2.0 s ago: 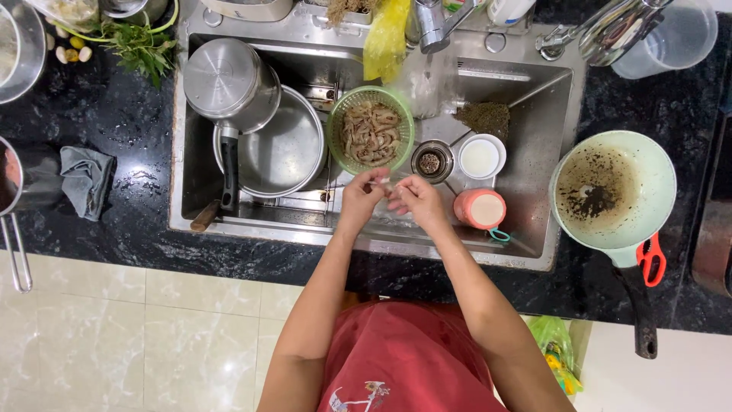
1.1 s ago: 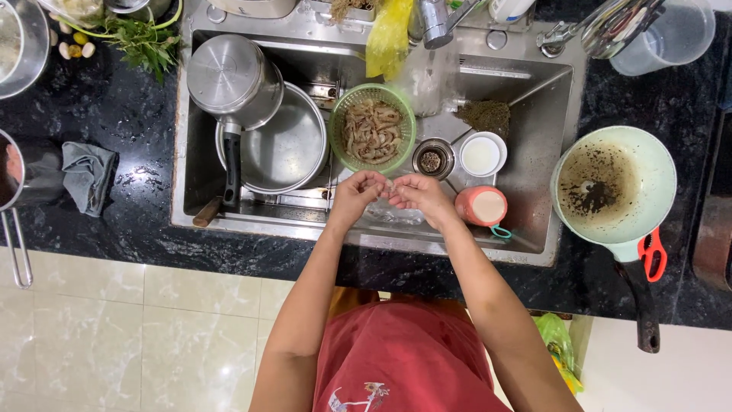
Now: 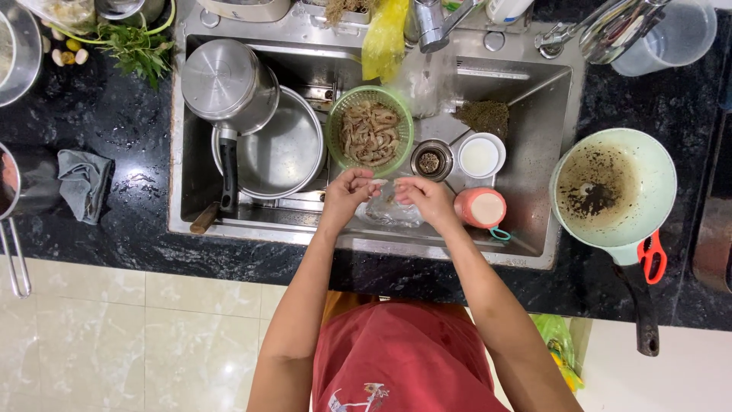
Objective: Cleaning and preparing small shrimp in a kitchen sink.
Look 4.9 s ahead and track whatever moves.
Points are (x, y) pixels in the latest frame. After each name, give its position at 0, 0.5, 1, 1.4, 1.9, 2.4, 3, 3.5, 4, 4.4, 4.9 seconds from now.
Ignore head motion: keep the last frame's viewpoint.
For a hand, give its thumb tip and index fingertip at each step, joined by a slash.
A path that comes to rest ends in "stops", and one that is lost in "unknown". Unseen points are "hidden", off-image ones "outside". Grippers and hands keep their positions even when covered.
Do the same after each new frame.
small raw shrimp: (380, 183) (389, 188) (390, 186) (392, 186) (572, 180) (576, 190) stops
left hand: (372, 187)/(371, 174) (387, 193)/(388, 181) (384, 190)/(385, 178) (389, 191)/(392, 178) (565, 199)/(574, 188) (413, 133)/(417, 126) (370, 171)/(374, 166) (374, 176)/(380, 172) (371, 178)/(377, 173) stops
right hand: (406, 189)/(398, 183) (401, 189)/(398, 188) (408, 188)/(404, 188) (407, 190)/(402, 187) (411, 200)/(409, 202) (409, 204)/(406, 188) (596, 215)/(586, 198) (585, 224)/(571, 205) (586, 219)/(573, 201) (588, 226)/(575, 196) (586, 227)/(572, 212)

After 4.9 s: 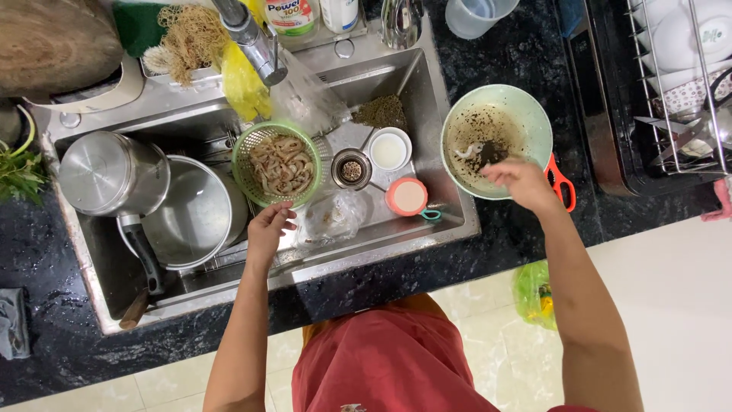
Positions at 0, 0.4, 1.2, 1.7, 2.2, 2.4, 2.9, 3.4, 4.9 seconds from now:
left hand: (285, 211)/(291, 204) (287, 211)/(294, 204) (286, 209)/(293, 203) (287, 210)/(295, 203) (290, 210)/(297, 204) (289, 210)/(297, 203) (273, 213)/(280, 208) (278, 235)/(279, 228) (293, 204)/(298, 202)
right hand: (499, 181)/(482, 172) (497, 173)/(471, 157) (499, 192)/(469, 178) (502, 189)/(473, 174) (494, 196)/(470, 190) (489, 198)/(472, 193) (401, 204)/(394, 214) (311, 185)/(306, 183) (292, 207)/(294, 204)

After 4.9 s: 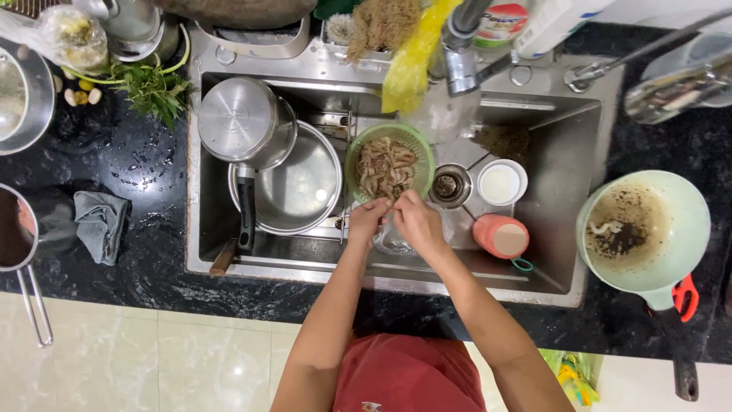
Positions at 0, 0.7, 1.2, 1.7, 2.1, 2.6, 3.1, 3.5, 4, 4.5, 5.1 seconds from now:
small raw shrimp: (391, 203) (393, 200) (404, 229) (405, 230) (398, 232) (410, 236) (409, 233) (409, 231) (410, 232) (403, 229) (403, 233)
left hand: (387, 202)/(389, 200) (379, 203)/(383, 191) (392, 235)/(394, 221) (391, 239)/(390, 227) (389, 239)/(389, 231) (406, 240)/(405, 233) (405, 239)/(405, 233) (405, 237)/(404, 233) (398, 233)/(398, 228) (394, 232)/(393, 228) (393, 236)/(394, 226)
right hand: (396, 211)/(398, 208) (416, 211)/(407, 191) (417, 235)/(420, 229) (420, 227)/(422, 223) (418, 243)/(419, 226) (416, 236)/(414, 233) (417, 229)/(415, 229) (417, 229)/(417, 227) (425, 226)/(426, 222) (429, 224)/(431, 221) (422, 237)/(421, 224)

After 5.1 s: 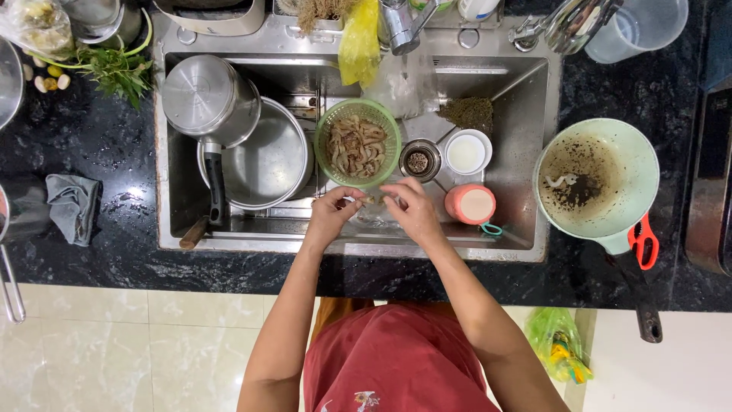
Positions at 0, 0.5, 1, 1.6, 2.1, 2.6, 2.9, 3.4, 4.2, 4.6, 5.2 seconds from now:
small raw shrimp: (368, 200) (367, 203) (364, 202) (366, 204) (362, 201) (335, 209) (348, 205) (367, 196) (377, 198) stops
left hand: (360, 205)/(362, 196) (365, 208)/(365, 197) (360, 208)/(360, 200) (361, 209)/(361, 203) (357, 207)/(356, 202) (331, 213)/(330, 209) (344, 210)/(344, 203) (367, 199)/(365, 195) (373, 201)/(373, 196) (374, 196)/(371, 193) (373, 197)/(373, 190)

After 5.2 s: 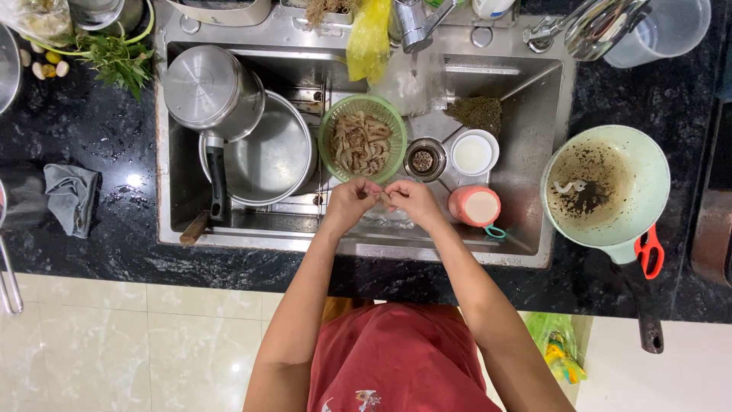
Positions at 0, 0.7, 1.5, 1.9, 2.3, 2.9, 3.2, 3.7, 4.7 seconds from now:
small raw shrimp: (383, 197) (381, 196) (381, 198) (382, 197) (381, 197) (459, 192) (595, 196) (618, 180) (618, 180)
left hand: (376, 198)/(376, 191) (370, 198)/(369, 191) (374, 202)/(376, 186) (378, 202)/(381, 179) (375, 198)/(380, 173) (385, 202)/(382, 197) (395, 218)/(392, 207) (454, 211)/(453, 188) (387, 217)/(391, 208)
right hand: (389, 196)/(385, 194) (392, 199)/(388, 195) (386, 207)/(386, 196) (390, 206)/(393, 198) (392, 204)/(395, 197) (468, 203)/(464, 197) (595, 214)/(602, 198) (472, 198)/(467, 178) (386, 161)/(385, 153)

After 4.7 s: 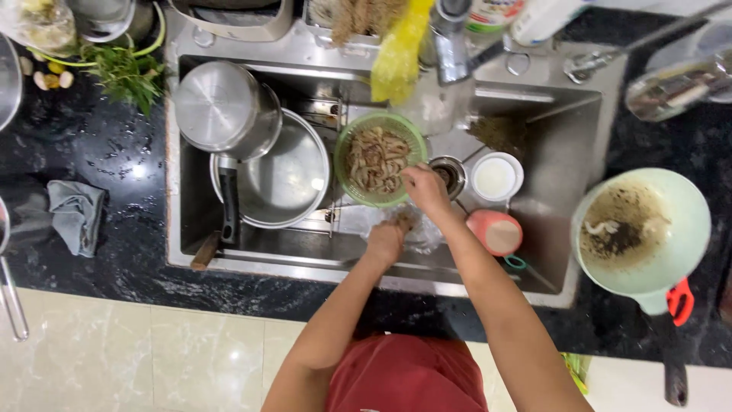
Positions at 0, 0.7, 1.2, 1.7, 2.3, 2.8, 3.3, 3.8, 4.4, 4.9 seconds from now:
small raw shrimp: hidden (394, 167) (400, 197) (402, 236) (395, 231) (395, 236) (399, 238) (399, 237) (390, 237) (398, 235)
left hand: (402, 237)/(405, 228) (379, 196)/(383, 193) (396, 201)/(398, 196) (400, 240)/(396, 236) (384, 239)/(384, 230) (392, 240)/(391, 231) (394, 242)/(393, 233) (388, 243)/(388, 234) (384, 237)/(381, 238) (398, 232)/(392, 237)
right hand: (404, 181)/(403, 173) (400, 168)/(398, 165) (414, 201)/(412, 182) (411, 241)/(413, 235) (411, 234)/(411, 228) (402, 242)/(402, 234) (407, 239)/(408, 234) (418, 236)/(418, 232) (402, 243)/(400, 232) (405, 237)/(404, 230)

